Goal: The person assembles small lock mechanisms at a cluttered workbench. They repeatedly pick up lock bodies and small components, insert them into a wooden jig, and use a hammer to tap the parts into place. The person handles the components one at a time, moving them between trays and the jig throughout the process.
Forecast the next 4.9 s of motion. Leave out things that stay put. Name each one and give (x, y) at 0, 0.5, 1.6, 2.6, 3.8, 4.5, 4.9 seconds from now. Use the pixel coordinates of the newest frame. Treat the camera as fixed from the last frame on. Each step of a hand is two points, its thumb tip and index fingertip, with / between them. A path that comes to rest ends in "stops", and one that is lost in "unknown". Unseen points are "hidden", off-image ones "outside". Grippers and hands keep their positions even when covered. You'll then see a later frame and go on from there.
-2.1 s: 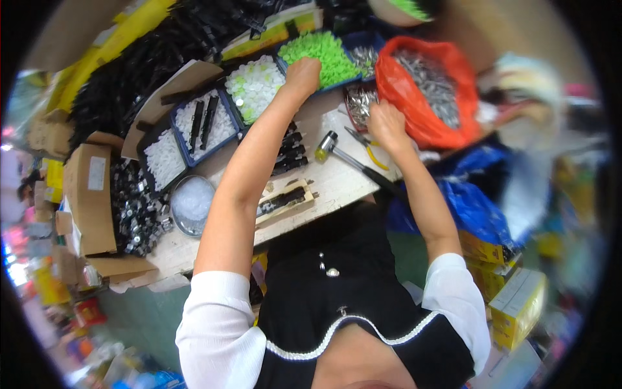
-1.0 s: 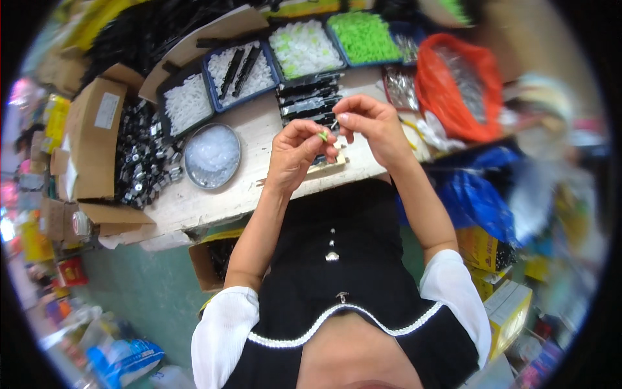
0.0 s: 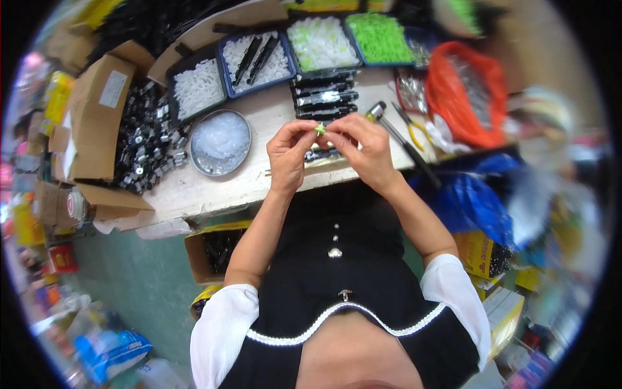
small green plastic piece: (320, 129) hidden hidden (321, 152) stops
left hand: (314, 132)/(315, 126) (310, 159)/(308, 154) (314, 159)/(314, 156) (240, 106)/(233, 98) (192, 80)/(190, 71) (203, 100)/(199, 89) (194, 108)/(192, 102)
right hand: (332, 135)/(333, 126) (330, 155)/(330, 151) (325, 155)/(322, 152) (486, 111)/(490, 99) (493, 100)/(493, 98) (479, 106)/(479, 103) (482, 97)/(481, 94)

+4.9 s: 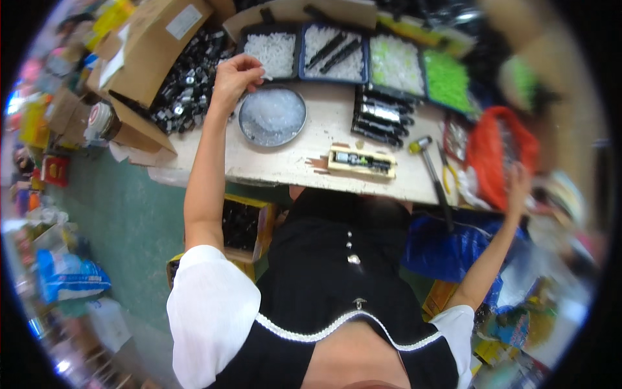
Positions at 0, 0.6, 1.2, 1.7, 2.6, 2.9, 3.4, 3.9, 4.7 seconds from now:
small white plastic piece: (266, 77) (294, 100) (328, 130) (345, 141) hidden hidden hidden hidden hidden
gray metal rod: hidden (450, 154) (367, 147) (363, 146) (382, 163) (377, 162) stops
left hand: (262, 72)/(261, 66) (293, 122)/(296, 122) (320, 129)/(324, 123) (339, 137)/(342, 134) (359, 164)/(363, 150) (358, 164)/(361, 150) (359, 165)/(360, 151) (359, 165)/(359, 163) (356, 167)/(358, 163)
right hand: (514, 166)/(513, 163) (451, 161)/(455, 151) (373, 156)/(373, 144) (369, 154)/(370, 147) (393, 173)/(396, 164) (387, 169)/(389, 162) (383, 168)/(384, 160) (389, 169)/(387, 161) (417, 99)/(414, 91)

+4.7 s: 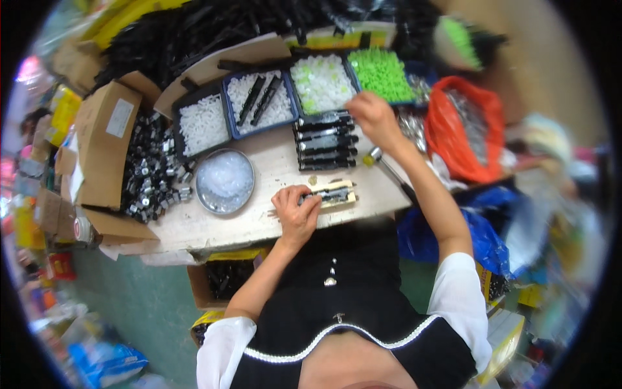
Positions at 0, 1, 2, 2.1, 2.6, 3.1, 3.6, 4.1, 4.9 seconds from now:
hammer with yellow tip: (397, 179) (397, 179) (397, 179) (397, 179) (398, 185) (383, 209) (383, 203) (356, 198) (372, 210)
black lock cover: hidden (357, 140) (310, 195) (312, 194) (325, 191) (327, 192) (326, 191) (320, 194) (321, 196)
left hand: (318, 202)/(318, 198) (318, 201)/(312, 186) (302, 205)/(296, 185) (300, 205)/(297, 184) (303, 203)/(324, 194) (295, 201)/(322, 194) (298, 199)/(318, 187) (300, 202)/(301, 172) (300, 205)/(301, 180)
right hand: (354, 113)/(349, 106) (356, 153)/(358, 128) (321, 200)/(315, 186) (324, 198)/(320, 182) (389, 175)/(389, 167) (365, 195)/(370, 189) (355, 193)/(363, 190) (335, 183)/(333, 174) (349, 196)/(345, 184)

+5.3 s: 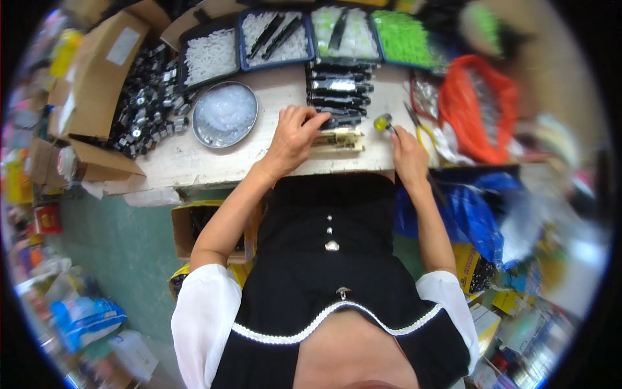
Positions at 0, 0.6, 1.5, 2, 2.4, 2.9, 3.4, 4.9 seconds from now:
black lock body: (332, 123) (330, 68) (340, 64) (340, 64) (340, 64) (340, 64) (340, 64) (339, 58)
black lock cover: (332, 122) (325, 64) hidden hidden hidden hidden hidden hidden
black lock body: (281, 38) (281, 38) (313, 98) (331, 136) (320, 141) (330, 139) stops
small silver metal cap: hidden hidden hidden (191, 137) (282, 133) (299, 139) stops
left hand: (316, 131)/(328, 114) (291, 87)/(291, 80) (193, 132)/(184, 135) (193, 140)/(192, 133) (279, 133)/(281, 126) (299, 133)/(295, 128) (297, 135)/(295, 134) (297, 136)/(295, 135)
right hand: (395, 136)/(397, 127) (348, 64)/(344, 54) (307, 43)/(314, 37) (324, 154)/(310, 137) (316, 143)/(311, 132) (351, 115)/(348, 113) (363, 97)/(362, 95) (365, 81)/(366, 55)

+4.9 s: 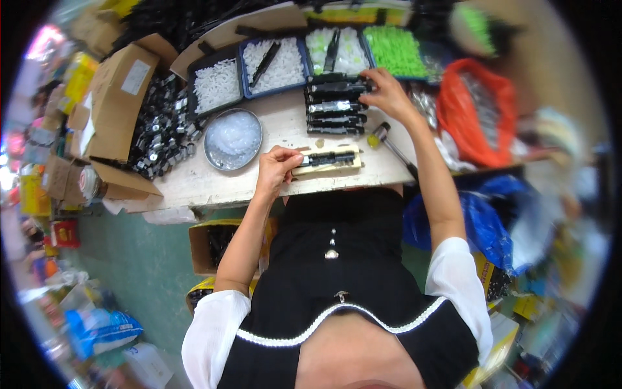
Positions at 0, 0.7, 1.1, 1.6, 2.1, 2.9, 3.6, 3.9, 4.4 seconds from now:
right hand: (361, 99)/(361, 74) (335, 96)/(326, 68) (338, 99)/(328, 74) (341, 105)/(330, 78) (341, 105)/(331, 78) (342, 100)/(333, 73) (345, 94)/(340, 68) (373, 111)/(373, 99) (389, 142)/(390, 135)

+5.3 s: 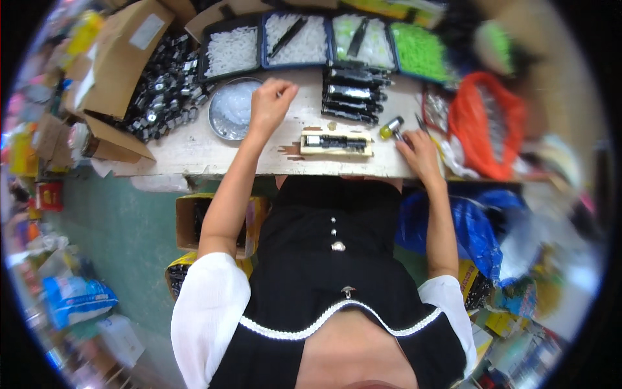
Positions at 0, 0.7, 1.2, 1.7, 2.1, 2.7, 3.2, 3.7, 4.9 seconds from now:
small white plastic piece: hidden hidden (307, 68) (340, 134) (343, 141) (337, 140) (332, 137) (321, 139) hidden
small metal spring: hidden hidden hidden (371, 118) (345, 127) (340, 134) (334, 136) hidden hidden
left hand: (295, 90)/(293, 85) (294, 48)/(292, 42) (303, 69)/(305, 62) (340, 138)/(344, 118) (345, 145)/(343, 116) (336, 146)/(340, 127) (329, 142)/(332, 131) (315, 143)/(316, 131) (322, 143)/(317, 134)
right hand: (400, 144)/(405, 137) (436, 119)/(438, 118) (439, 113)/(437, 110) (377, 121)/(375, 116) (350, 130)/(349, 126) (345, 135)/(346, 129) (338, 138)/(341, 135) (331, 138)/(333, 136) (333, 135)/(333, 133)

